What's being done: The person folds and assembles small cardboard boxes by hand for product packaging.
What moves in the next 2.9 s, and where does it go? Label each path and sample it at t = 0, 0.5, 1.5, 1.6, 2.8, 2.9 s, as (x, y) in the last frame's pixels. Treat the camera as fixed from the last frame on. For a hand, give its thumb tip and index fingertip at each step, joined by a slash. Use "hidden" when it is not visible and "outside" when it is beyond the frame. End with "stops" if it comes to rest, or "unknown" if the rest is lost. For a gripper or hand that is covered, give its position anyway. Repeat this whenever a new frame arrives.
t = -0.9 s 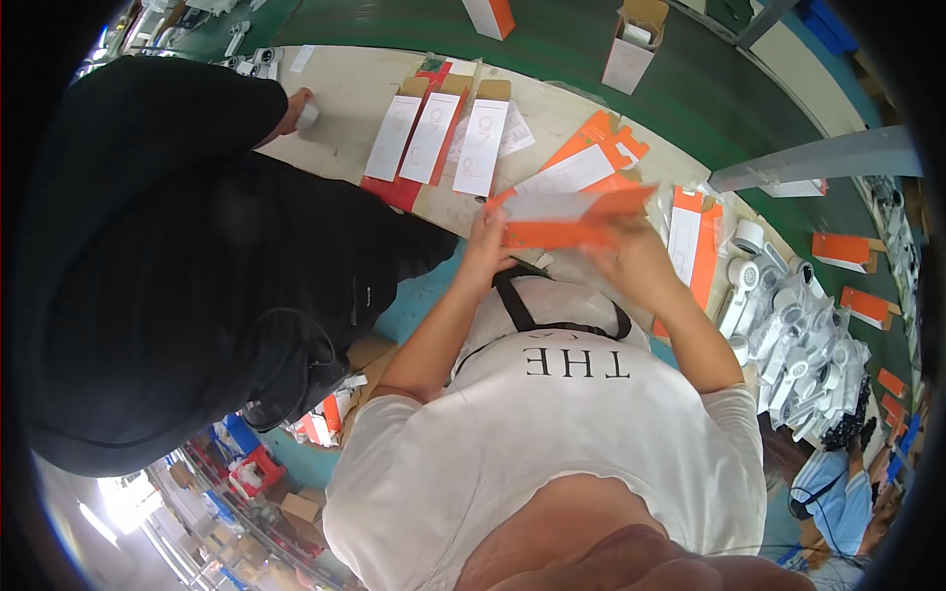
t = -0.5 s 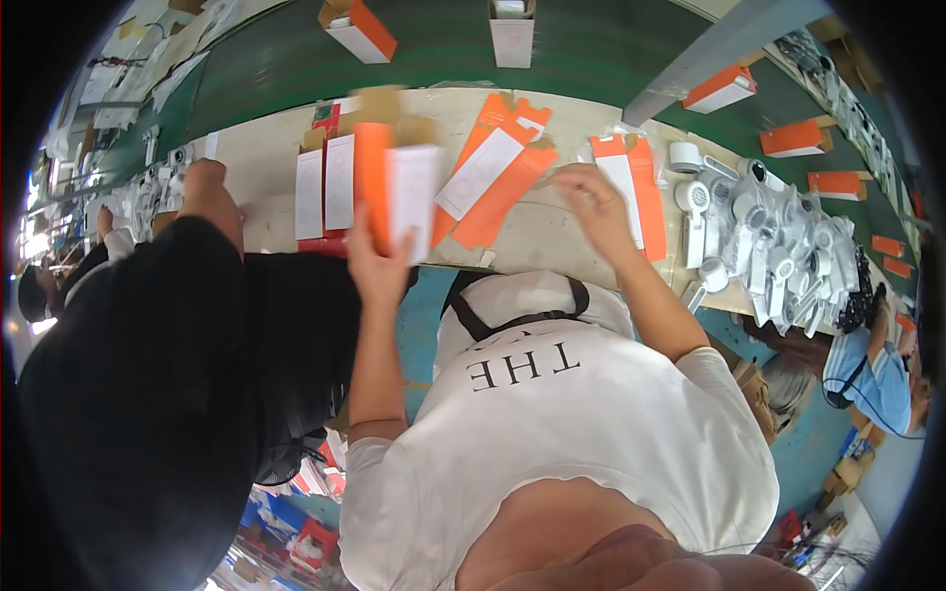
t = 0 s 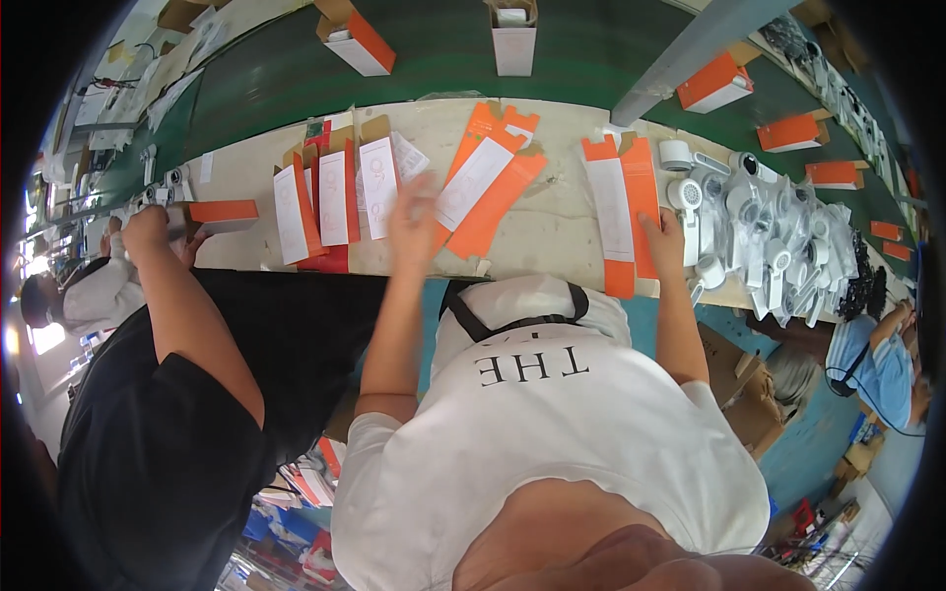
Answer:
orange and white cardboard box: (621, 208) (568, 197) (539, 236) (541, 236) (533, 242) (534, 239)
left hand: (431, 199)/(413, 172) (556, 238)/(562, 195) (547, 254)/(514, 192) (543, 248)/(511, 190) (547, 259)/(530, 222) (549, 258)/(531, 221)
right hand: (637, 217)/(646, 211) (575, 203)/(583, 150) (570, 250)/(547, 189) (568, 250)/(547, 188) (565, 163)/(553, 142) (563, 139)/(553, 114)

